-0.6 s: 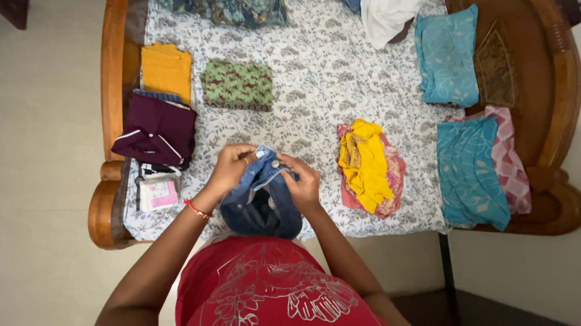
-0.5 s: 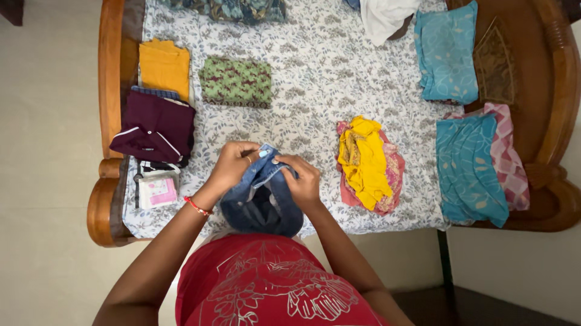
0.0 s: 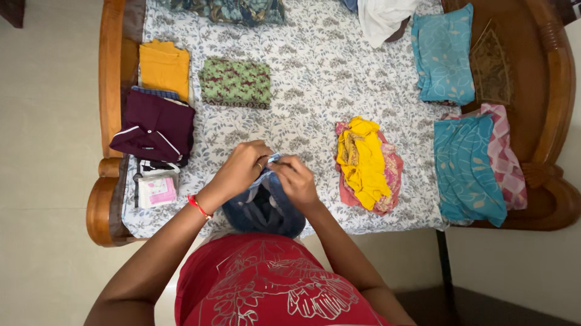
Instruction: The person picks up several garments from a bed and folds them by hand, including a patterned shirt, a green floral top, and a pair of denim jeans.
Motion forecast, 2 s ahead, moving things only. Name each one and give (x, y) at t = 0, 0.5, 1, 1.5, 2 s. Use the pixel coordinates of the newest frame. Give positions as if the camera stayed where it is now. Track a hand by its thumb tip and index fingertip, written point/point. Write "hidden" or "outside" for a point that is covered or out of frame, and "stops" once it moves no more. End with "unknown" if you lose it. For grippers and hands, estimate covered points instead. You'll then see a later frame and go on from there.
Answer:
blue denim jeans: (264, 197) (266, 202) (268, 200) (270, 201) (271, 180)
left hand: (265, 160)/(270, 157) (267, 171)/(278, 162) (259, 170)/(269, 156) (259, 171)/(269, 159) (246, 152)/(242, 144)
right hand: (278, 170)/(274, 163) (277, 172)/(278, 153) (274, 166)/(271, 154) (273, 166)/(269, 154) (285, 153)/(287, 137)

